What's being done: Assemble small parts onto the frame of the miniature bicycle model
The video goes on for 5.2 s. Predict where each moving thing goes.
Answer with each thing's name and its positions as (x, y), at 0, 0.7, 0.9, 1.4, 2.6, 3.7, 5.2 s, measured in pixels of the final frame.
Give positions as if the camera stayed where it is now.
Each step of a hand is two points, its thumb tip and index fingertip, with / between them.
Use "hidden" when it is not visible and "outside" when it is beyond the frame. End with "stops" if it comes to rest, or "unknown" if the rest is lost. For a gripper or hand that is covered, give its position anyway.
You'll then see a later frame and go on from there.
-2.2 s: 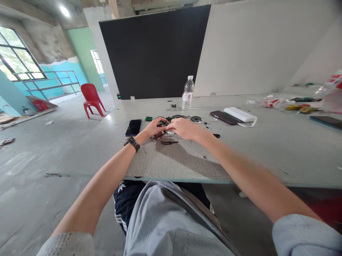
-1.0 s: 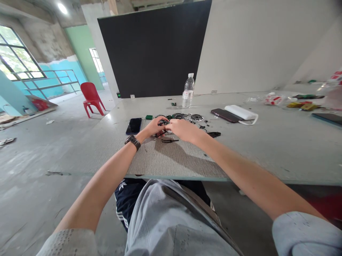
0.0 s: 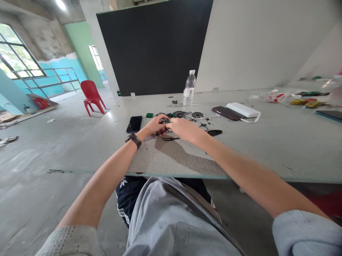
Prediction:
right hand: (178, 128)/(170, 129) (171, 131)/(168, 134) (170, 132)/(167, 134) (175, 122)/(171, 124) (170, 134)/(166, 136) (169, 136)/(164, 139) (175, 125)/(171, 127)

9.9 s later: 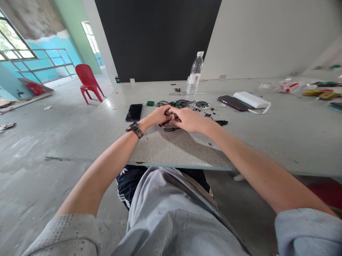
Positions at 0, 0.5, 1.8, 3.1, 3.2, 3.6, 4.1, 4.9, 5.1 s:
right hand: (171, 122)/(168, 117) (170, 124)/(168, 115) (168, 128)/(166, 119) (168, 129)/(167, 121) (167, 129)/(167, 122) (166, 131)/(167, 123) (167, 131)/(167, 123) (167, 131)/(166, 123) (171, 122)/(171, 118)

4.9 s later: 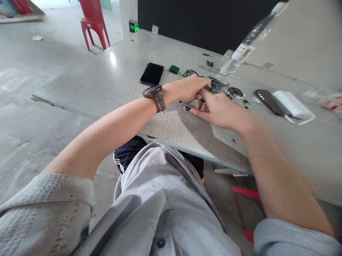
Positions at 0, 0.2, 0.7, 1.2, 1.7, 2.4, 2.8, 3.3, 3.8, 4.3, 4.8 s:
black miniature bicycle frame: (198, 97) (197, 95) (200, 90) (202, 91) (202, 91) (204, 92) (203, 90) (203, 84) (202, 93) stops
small black screwdriver: hidden hidden (242, 57) (222, 53) (227, 75) (224, 80) (226, 82) (229, 84) (225, 89) (220, 94) (220, 94)
left hand: (194, 93)/(208, 89) (199, 94)/(206, 91) (201, 95)/(210, 87) (203, 96)/(212, 87) (204, 96)/(212, 87) (204, 99)/(215, 87) (208, 98)/(207, 82) (212, 90)/(205, 87) (210, 101)/(201, 103) (211, 102)/(205, 102) (211, 98)/(203, 101)
right hand: (191, 110)/(191, 101) (201, 101)/(201, 96) (221, 57)/(222, 59) (214, 47)/(211, 59) (217, 75)/(217, 82) (217, 79)/(215, 84) (219, 82)/(218, 86) (224, 85)/(225, 83) (221, 90)/(217, 85) (215, 93)/(212, 94) (213, 93)/(212, 93)

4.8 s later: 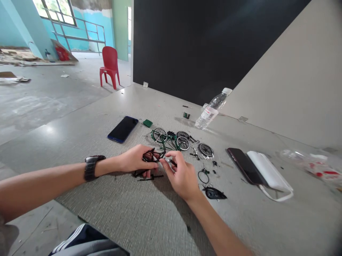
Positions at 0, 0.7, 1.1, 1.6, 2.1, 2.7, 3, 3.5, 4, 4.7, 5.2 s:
black miniature bicycle frame: (152, 158) (147, 168) (148, 165) (148, 164) (149, 165) (153, 158) (153, 164) (153, 167) (156, 165) (153, 153) (153, 154)
small black screwdriver: (171, 162) (170, 166) (178, 172) (178, 172) (177, 175) (181, 172) (178, 173) (176, 175) (189, 171) (179, 163) (171, 164)
left hand: (161, 167)/(156, 166) (162, 160)/(159, 167) (161, 155)/(160, 165) (160, 157)/(160, 163) (158, 174)/(164, 169) (160, 167)/(165, 160) (158, 176)/(162, 171) (159, 179)/(158, 176) (160, 172)/(161, 169) (158, 156)/(159, 154) (159, 159)/(160, 156)
right hand: (162, 161)/(165, 158) (162, 165)/(160, 158) (165, 166)/(167, 164) (167, 165)/(166, 162) (165, 167)/(163, 164) (169, 164)/(169, 162) (166, 166)/(165, 163) (165, 168)/(163, 165) (180, 163)/(173, 159) (175, 162)/(170, 158) (172, 166)/(168, 162)

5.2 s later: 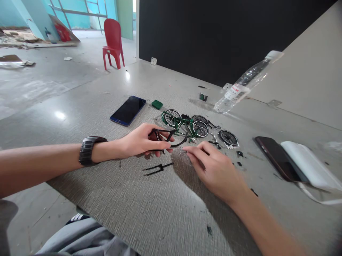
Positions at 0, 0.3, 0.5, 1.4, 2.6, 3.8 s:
black miniature bicycle frame: (166, 139) (165, 139) (166, 139) (166, 140) (170, 155) (171, 154)
small black screwdriver: (188, 151) hidden hidden hidden (212, 164) (204, 163)
left hand: (174, 145)/(173, 142) (174, 148)/(174, 143) (176, 150)/(173, 144) (176, 151)/(172, 145) (177, 167)/(172, 160) (178, 167)/(174, 157)
right hand: (189, 154)/(184, 150) (189, 156)/(182, 152) (189, 156)/(182, 151) (225, 148)/(228, 151) (188, 152)/(186, 149) (189, 152)/(180, 145)

